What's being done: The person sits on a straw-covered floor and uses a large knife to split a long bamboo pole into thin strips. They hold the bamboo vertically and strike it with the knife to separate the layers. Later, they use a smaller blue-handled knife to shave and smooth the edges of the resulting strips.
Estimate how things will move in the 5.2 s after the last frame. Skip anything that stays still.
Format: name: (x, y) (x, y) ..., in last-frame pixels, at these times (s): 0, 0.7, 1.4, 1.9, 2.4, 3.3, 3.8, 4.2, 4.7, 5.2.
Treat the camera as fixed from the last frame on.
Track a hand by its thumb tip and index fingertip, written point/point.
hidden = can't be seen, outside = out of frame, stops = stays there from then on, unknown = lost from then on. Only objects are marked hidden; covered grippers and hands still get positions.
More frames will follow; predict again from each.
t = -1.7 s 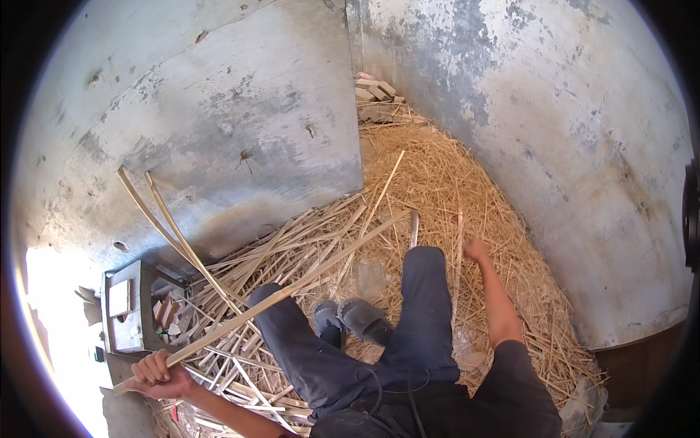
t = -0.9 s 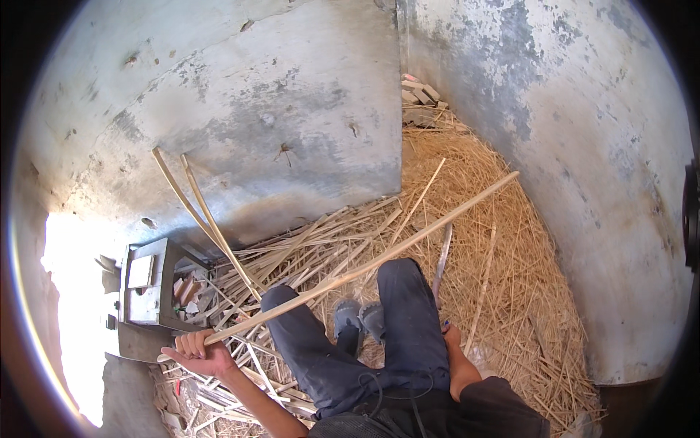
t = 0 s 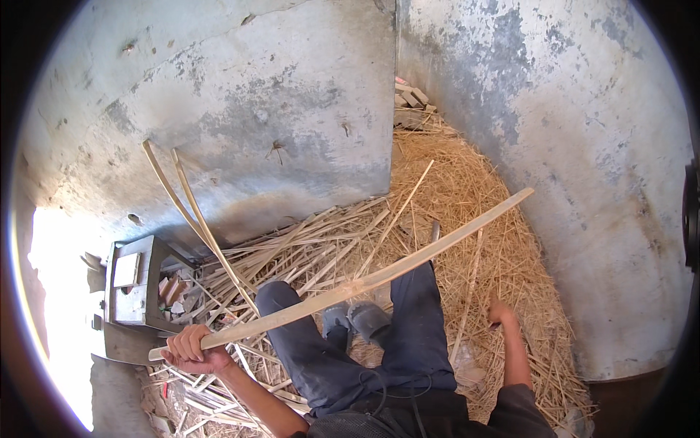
long wide bamboo strip: (350, 289) (366, 289) (351, 288) (316, 279) (322, 244) (382, 250) (398, 263) (396, 254) (387, 250) (383, 252)
small blue-handled knife: hidden (414, 254) (377, 251) (499, 150) (449, 211) (475, 199) (477, 204) (409, 281) (392, 285) (390, 285)
left hand: (160, 348)/(182, 360) (183, 348)/(201, 355) (183, 347)/(200, 355) (161, 378)/(178, 386) (199, 343)/(214, 354) (343, 317)/(319, 287) (379, 303)/(368, 297) (386, 302)/(379, 291) (386, 292)/(372, 286) (376, 291)/(365, 295)
right hand: (489, 316)/(496, 291) (402, 276)/(404, 264) (375, 269)/(380, 259) (483, 151)/(480, 150) (445, 198)/(436, 202) (461, 184)/(455, 185) (479, 205)/(463, 204) (410, 289)/(414, 271) (390, 296)/(398, 278) (391, 291)/(401, 272)

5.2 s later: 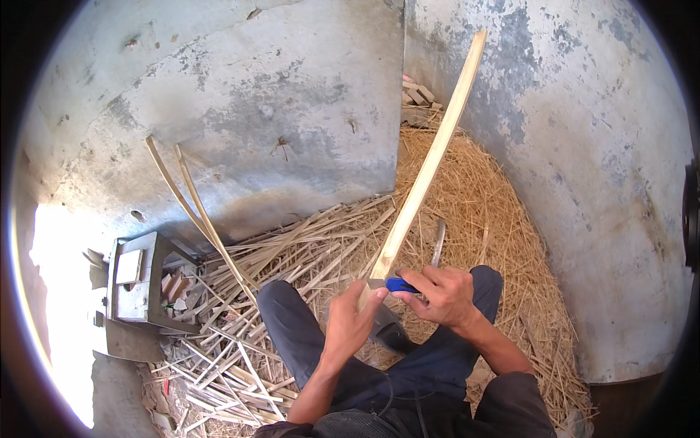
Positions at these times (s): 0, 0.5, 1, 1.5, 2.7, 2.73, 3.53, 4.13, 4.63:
long wide bamboo strip: (389, 252) (377, 254) (384, 248) (378, 248) (386, 254) (386, 255) (383, 286) (387, 272) (370, 272)
small blue-handled knife: (397, 285) (442, 241) (394, 288) (391, 284) (392, 289) (391, 289) (489, 204) (411, 275) (397, 266)
left hand: (383, 291)/(371, 295) (368, 303)/(356, 311) (384, 293)/(361, 299) (377, 291)/(359, 300) (384, 300)/(361, 304) (385, 300)/(361, 304) (366, 333)/(352, 342) (375, 314)/(358, 318) (361, 322)/(345, 325)
right hand: (398, 291)/(408, 272) (436, 250)/(439, 238) (388, 298)/(394, 279) (386, 292)/(395, 276) (386, 297)/(393, 282) (385, 298)/(392, 282) (483, 202)/(481, 204) (401, 284)/(411, 270) (390, 275)/(402, 261)

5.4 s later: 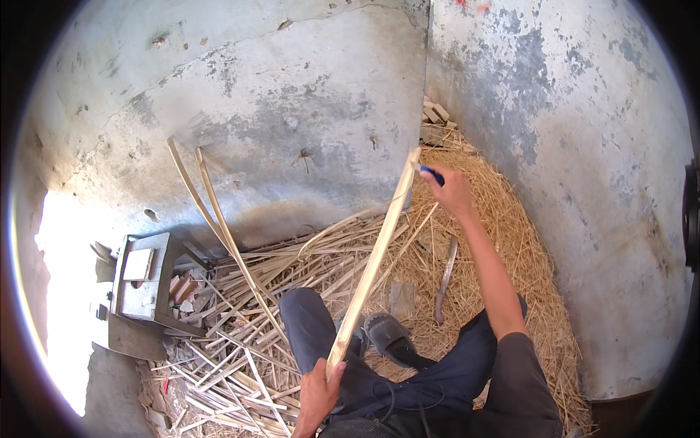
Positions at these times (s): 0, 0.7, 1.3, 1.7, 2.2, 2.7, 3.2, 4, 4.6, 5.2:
long wide bamboo strip: (358, 301) (372, 293) (430, 274) (436, 281) (423, 277) (424, 278) (409, 282) (405, 323) (415, 278) (410, 282)
small blue-handled knife: (431, 173) (483, 245) (485, 266) (478, 268) (456, 294) (436, 304) (424, 300) (513, 220) (425, 305) (428, 298)
left hand: (344, 365)/(330, 375) (348, 323)/(365, 351) (409, 293)/(423, 319) (427, 319)/(413, 315) (412, 323)/(398, 317) (413, 327)/(396, 322) (397, 330)/(380, 332) (378, 367)/(362, 364) (408, 328)/(386, 324) (399, 335)/(378, 334)
right hand: (425, 171)/(431, 171) (472, 218)/(468, 227) (467, 263)/(462, 246) (446, 274)/(448, 245) (445, 302)/(453, 286) (425, 313)/(437, 297) (415, 309)/(429, 293) (507, 221)/(503, 218) (415, 315)/(428, 299) (420, 307)/(433, 291)

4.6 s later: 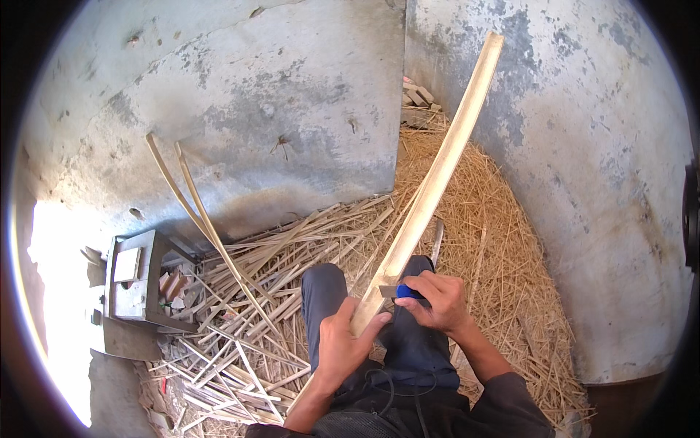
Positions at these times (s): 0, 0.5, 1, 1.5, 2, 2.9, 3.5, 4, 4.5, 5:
long wide bamboo strip: (394, 263) (389, 267) (377, 273) (371, 293) (357, 291) (376, 285) (408, 270) (400, 262) (401, 257) (389, 256)
small blue-handled knife: (405, 291) (408, 284) (408, 268) (451, 194) (450, 153) (435, 239) (447, 232) (442, 267) (409, 289) (398, 289)
left hand: (389, 315)/(366, 312) (380, 323)/(359, 322) (366, 331)/(345, 332) (356, 354)/(333, 361) (342, 359)/(323, 362) (355, 316)/(372, 339) (388, 301)/(397, 307) (392, 300)/(381, 287) (396, 299)/(376, 281) (383, 297)/(363, 285)
right hand: (395, 302)/(408, 284) (399, 293)/(413, 276) (401, 275)/(412, 261) (443, 195)/(445, 189) (442, 150)/(447, 147) (415, 242)/(409, 228) (418, 239)/(433, 209) (431, 274)/(434, 257) (400, 300)/(414, 281) (392, 297)/(403, 280)

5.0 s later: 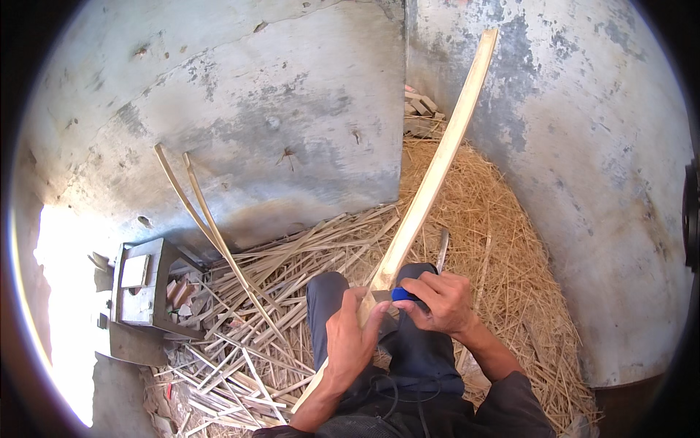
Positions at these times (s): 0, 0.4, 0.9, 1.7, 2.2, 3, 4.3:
long wide bamboo strip: (392, 263) (382, 285) (379, 264) (379, 265) (362, 276) (382, 260) (382, 263)
small blue-handled knife: (400, 295) (493, 209) (386, 305) (386, 301) (484, 217) (387, 299) (397, 291)
left hand: (386, 303)/(366, 292) (365, 330)/(352, 322) (382, 312)/(357, 293) (374, 305)/(357, 293) (359, 315)/(344, 310) (381, 305)/(361, 289) (375, 308)/(358, 294)
right hand: (394, 303)/(405, 286) (479, 210)/(481, 206) (379, 314)/(385, 296) (378, 309)/(389, 293) (474, 213)/(476, 211) (382, 309)/(389, 292) (391, 296)/(405, 281)

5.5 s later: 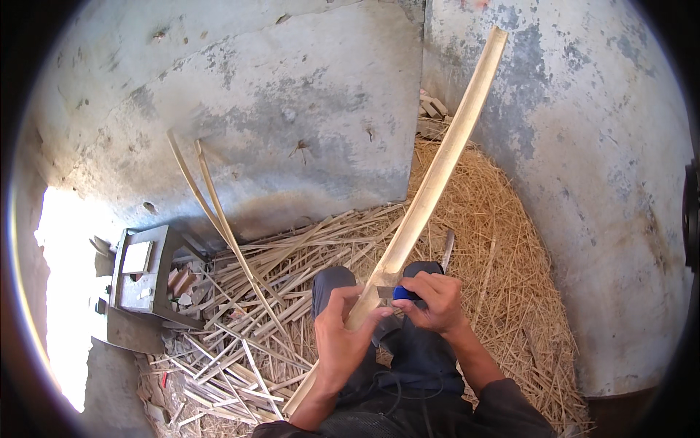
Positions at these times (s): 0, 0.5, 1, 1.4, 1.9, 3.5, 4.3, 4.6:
long wide bamboo strip: (396, 255) (400, 261) (399, 260) (396, 260) (401, 290) (396, 282) (399, 273) (394, 284)
small blue-handled knife: (401, 292) (399, 303) (399, 299) (409, 284) (489, 220) (459, 234) (444, 248) (454, 231)
left hand: (386, 308)/(365, 292) (395, 311)/(378, 289) (397, 305)/(381, 285) (388, 301)/(379, 294) (385, 330)/(376, 323) (379, 334)/(366, 325) (389, 308)/(380, 290) (379, 328)/(370, 312)
right hand: (392, 302)/(403, 286) (390, 311)/(400, 295) (393, 308)/(401, 291) (399, 293)/(415, 278) (480, 216)/(482, 216) (449, 235)/(457, 227) (435, 253)/(445, 243) (444, 233)/(452, 223)

